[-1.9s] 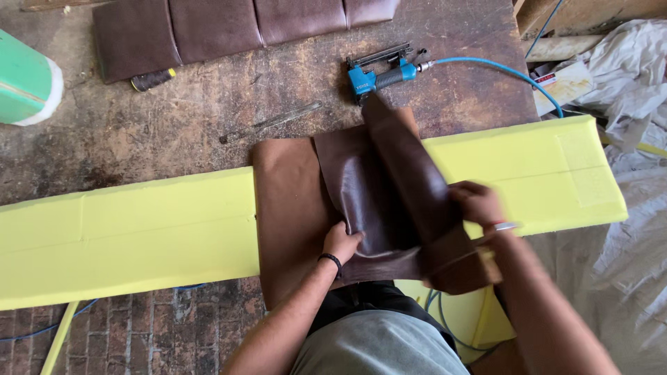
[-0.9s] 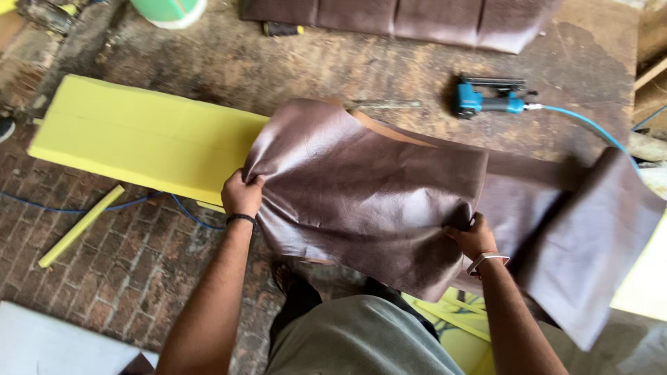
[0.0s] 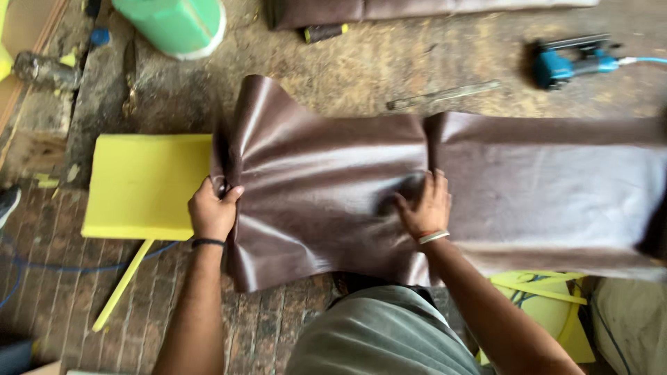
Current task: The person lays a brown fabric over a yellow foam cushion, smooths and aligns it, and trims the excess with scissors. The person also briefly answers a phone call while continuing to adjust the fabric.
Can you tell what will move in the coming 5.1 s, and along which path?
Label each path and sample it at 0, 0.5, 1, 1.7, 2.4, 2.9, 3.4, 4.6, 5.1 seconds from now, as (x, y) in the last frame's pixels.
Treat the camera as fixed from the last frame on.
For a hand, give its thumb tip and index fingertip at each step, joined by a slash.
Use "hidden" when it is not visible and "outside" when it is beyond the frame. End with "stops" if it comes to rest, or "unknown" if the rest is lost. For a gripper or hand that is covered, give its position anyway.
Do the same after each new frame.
brown faux leather sheet: (432, 193) (403, 181) (303, 178) (301, 192) (385, 197) (406, 187) (419, 193) (418, 197) (434, 192)
left hand: (241, 187)/(222, 182) (200, 184)/(192, 186) (40, 153)/(18, 146) (189, 152)/(190, 137) (315, 221)/(321, 176) (280, 220)/(273, 194) (270, 201)/(273, 192) (287, 198)/(288, 198) (238, 193)/(239, 184)
right hand: (385, 199)/(410, 178) (371, 167)/(395, 140) (367, 176)/(392, 152) (270, 222)/(282, 192) (340, 184)/(337, 182) (479, 174)/(487, 164) (306, 206)/(307, 181) (408, 213)/(428, 199) (419, 295)/(426, 289)

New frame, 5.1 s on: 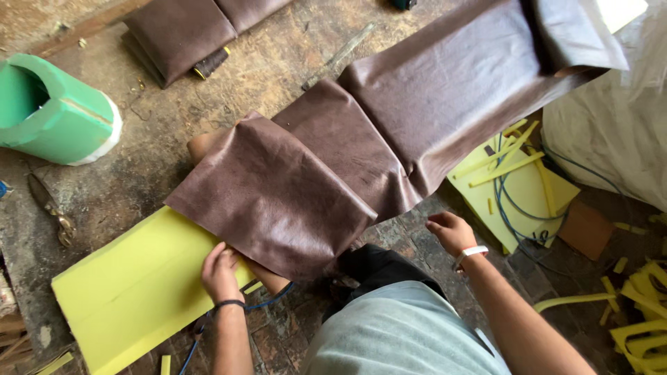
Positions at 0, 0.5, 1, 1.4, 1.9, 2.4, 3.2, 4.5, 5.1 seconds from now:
brown faux leather sheet: (380, 135) (380, 135) (380, 135) (380, 135) (360, 130) (368, 126) (384, 125) (336, 163) (332, 167)
left hand: (224, 247)/(220, 239) (361, 198)/(346, 176) (383, 189)/(354, 168) (370, 186)/(347, 172) (299, 239)/(274, 263) (316, 206)/(308, 198) (282, 266)/(275, 249) (299, 286)/(297, 269) (311, 278)/(311, 269)
right hand: (429, 223)/(431, 216) (372, 204)/(364, 171) (330, 133)/(324, 103) (330, 125)/(325, 98) (336, 134)/(325, 103) (324, 218)/(301, 189) (428, 125)/(436, 115) (225, 139)/(203, 117) (218, 139)/(195, 134)

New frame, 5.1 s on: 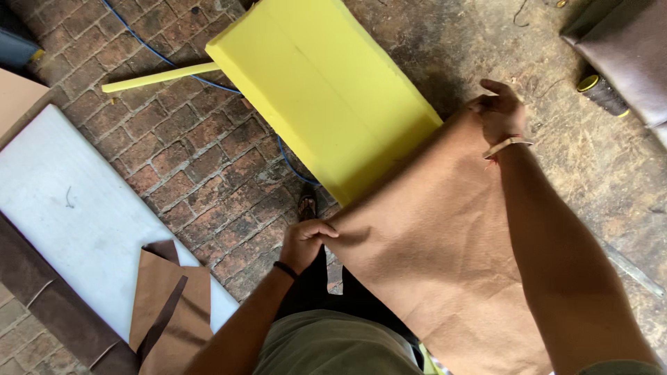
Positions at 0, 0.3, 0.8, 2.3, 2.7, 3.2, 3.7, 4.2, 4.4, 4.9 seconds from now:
brown faux leather sheet: (459, 260) (461, 265) (460, 270) (491, 259) (487, 265) (474, 270) (471, 272) (464, 273) (472, 272) (464, 267)
left hand: (325, 231)/(335, 233) (326, 239)/(335, 242) (424, 229)/(435, 193) (353, 215)/(347, 199) (364, 232)/(367, 232) (351, 223)/(355, 229) (350, 232)/(348, 236) (344, 218)/(343, 220) (347, 227)/(346, 234) (340, 218)/(341, 222)
right hand: (475, 105)/(480, 75) (493, 111)/(497, 81) (488, 113)/(489, 90) (398, 186)/(404, 158) (458, 143)/(435, 126) (457, 135)/(453, 126) (469, 133)/(465, 128) (453, 123)/(450, 120) (460, 123)/(457, 121) (450, 117)/(447, 115)

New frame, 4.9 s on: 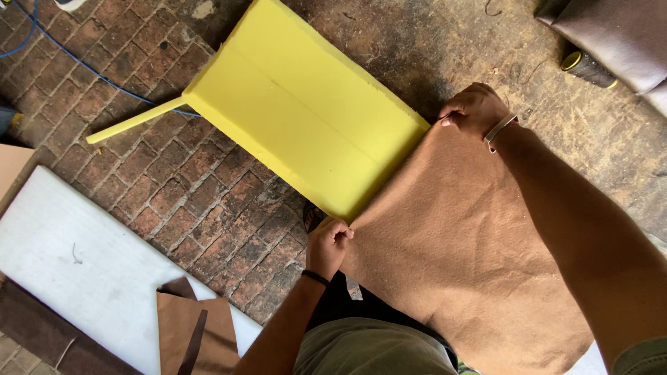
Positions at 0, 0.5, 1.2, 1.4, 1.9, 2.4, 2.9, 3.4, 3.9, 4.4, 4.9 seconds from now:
brown faux leather sheet: (479, 260) (480, 256) (489, 262) (493, 261) (496, 257) (500, 255) (501, 243) (499, 230) (499, 229) (501, 234) (491, 247)
left hand: (347, 232)/(349, 236) (345, 229)/(346, 234) (437, 197)/(428, 164) (426, 197)/(421, 167) (424, 203)/(411, 165) (401, 231)/(390, 201) (390, 238)/(383, 205) (369, 253)/(365, 225) (352, 214)/(343, 213) (350, 219)/(355, 226) (351, 223)/(351, 230)
right hand: (438, 112)/(435, 111) (437, 112)/(438, 112) (427, 143)/(424, 130) (421, 164)/(411, 148) (418, 166)/(414, 151) (395, 193)/(385, 182) (390, 197)/(386, 187) (376, 228)/(364, 210) (369, 232)/(364, 206) (365, 238)/(361, 213) (402, 168)/(400, 160)

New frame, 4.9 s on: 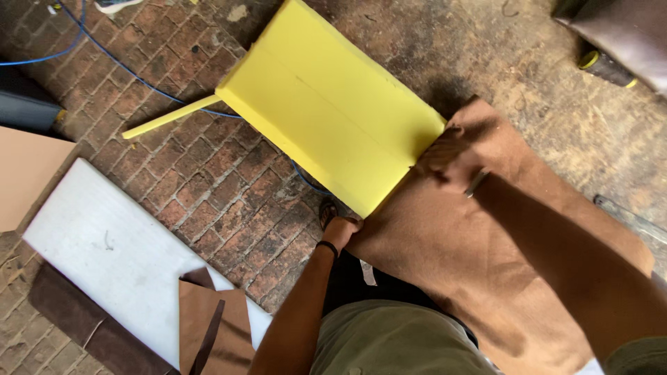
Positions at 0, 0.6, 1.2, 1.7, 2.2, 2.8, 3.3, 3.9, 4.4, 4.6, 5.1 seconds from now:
brown faux leather sheet: (505, 245) (489, 251) (513, 244) (516, 256) (511, 253) (516, 253) (517, 273) (521, 262) (488, 232) (463, 217) (449, 215)
left hand: (366, 219)/(366, 225) (353, 206)/(349, 211) (373, 182)/(367, 146) (370, 183)/(368, 144) (364, 185)/(364, 149) (361, 182)/(359, 144) (359, 175)/(356, 137) (397, 233)/(396, 187) (269, 77)/(265, 68) (234, 58)/(226, 50) (249, 86)/(247, 84)
right hand: (418, 164)/(415, 157) (475, 143)/(476, 118) (386, 209)/(400, 202) (380, 217)/(383, 213) (431, 146)/(438, 155) (468, 158)/(493, 134) (519, 307)/(568, 342) (465, 242)/(471, 245) (421, 180)/(432, 167) (400, 175)/(423, 167) (447, 136)/(469, 147)

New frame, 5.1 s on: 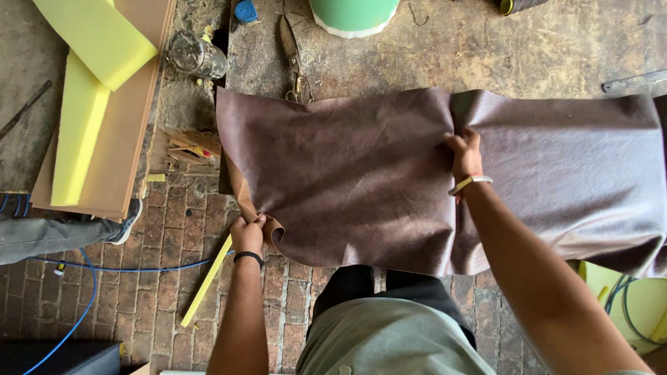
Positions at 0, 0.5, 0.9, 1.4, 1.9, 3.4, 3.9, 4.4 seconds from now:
brown faux leather sheet: (490, 177) (488, 179) (502, 184) (459, 173) (506, 175) stops
left hand: (265, 211)/(261, 211) (266, 208)/(262, 206) (256, 187)/(243, 193) (227, 202)/(221, 197) (329, 192)/(316, 166) (557, 216)/(576, 184) (643, 205)/outside outside
right hand: (445, 127)/(463, 120) (428, 138)/(450, 121) (439, 219)/(460, 205) (376, 178)/(363, 144) (364, 201)/(373, 170) (556, 265)/(554, 265) (586, 224)/(607, 206) outside

